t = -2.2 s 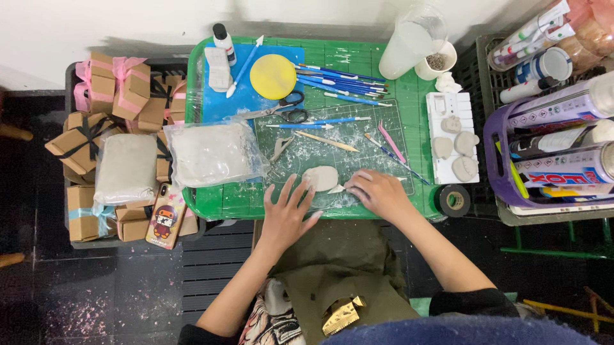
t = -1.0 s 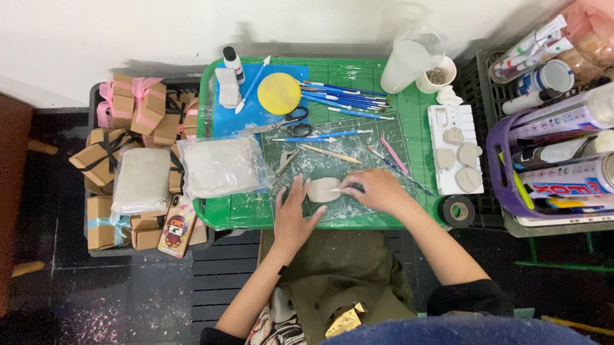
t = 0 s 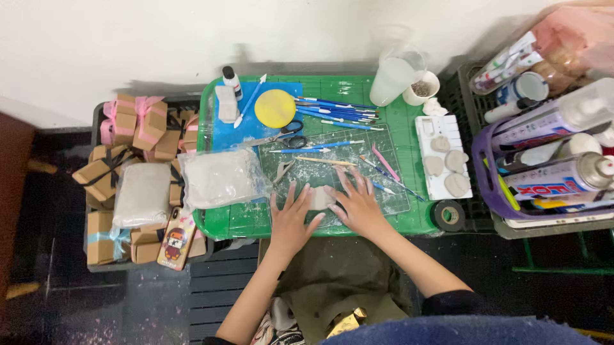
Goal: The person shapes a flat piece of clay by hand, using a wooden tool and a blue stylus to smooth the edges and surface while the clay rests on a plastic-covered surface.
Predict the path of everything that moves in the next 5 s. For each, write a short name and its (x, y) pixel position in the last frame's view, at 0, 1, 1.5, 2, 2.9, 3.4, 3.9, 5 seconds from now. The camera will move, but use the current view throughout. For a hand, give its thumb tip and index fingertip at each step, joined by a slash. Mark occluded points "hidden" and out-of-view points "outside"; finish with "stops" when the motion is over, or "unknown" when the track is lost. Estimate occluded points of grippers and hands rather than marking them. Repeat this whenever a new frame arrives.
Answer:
wooden modeling tool: (326, 161) (326, 161) (326, 161) (326, 161) (326, 161) (326, 161) (326, 163) (318, 201)
left hand: (321, 216)/(310, 190) (323, 219)/(306, 194) (316, 213)/(308, 195) (316, 212)/(313, 194) (315, 223)/(309, 198) (303, 218)/(302, 201) (299, 172)/(305, 155) (319, 234)/(304, 207)
right hand: (330, 208)/(327, 189) (330, 194)/(325, 183) (338, 203)/(336, 188) (333, 209)/(336, 191) (329, 226)/(322, 210) (365, 191)/(365, 182) (340, 168)/(342, 163) (338, 215)/(333, 196)

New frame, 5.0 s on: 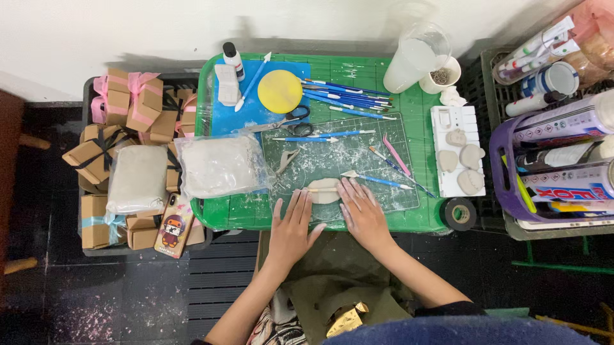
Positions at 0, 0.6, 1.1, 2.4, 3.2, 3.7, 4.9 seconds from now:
wooden modeling tool: (323, 190) (331, 189) (330, 185) (329, 177) (328, 193) (329, 197) (338, 170)
left hand: (323, 223)/(308, 195) (327, 224)/(313, 196) (338, 229)/(312, 190) (338, 210)/(307, 168) (329, 230)/(310, 198) (332, 234)/(311, 202) (309, 209)/(302, 189)
right hand: (343, 205)/(339, 185) (357, 195)/(351, 183) (343, 200)/(342, 178) (344, 181)/(339, 160) (347, 203)/(343, 184) (346, 209)/(344, 188) (366, 175)/(366, 168)

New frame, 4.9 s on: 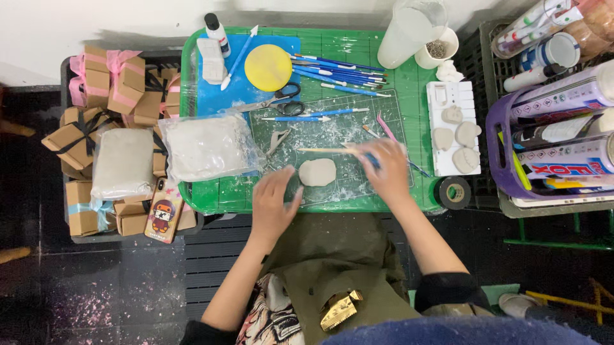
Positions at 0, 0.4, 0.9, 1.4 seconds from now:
wooden modeling tool: (329, 150) (318, 132) stops
blue stylus with white tips: (374, 161) (375, 159) (356, 187) (351, 186)
left hand: (301, 191)/(292, 170) (324, 186)/(312, 156) (313, 197)/(308, 152) (304, 193)/(305, 150)
right hand: (358, 154)/(358, 147) (367, 159)/(369, 148) (357, 194)/(343, 183) (346, 191)/(340, 185)

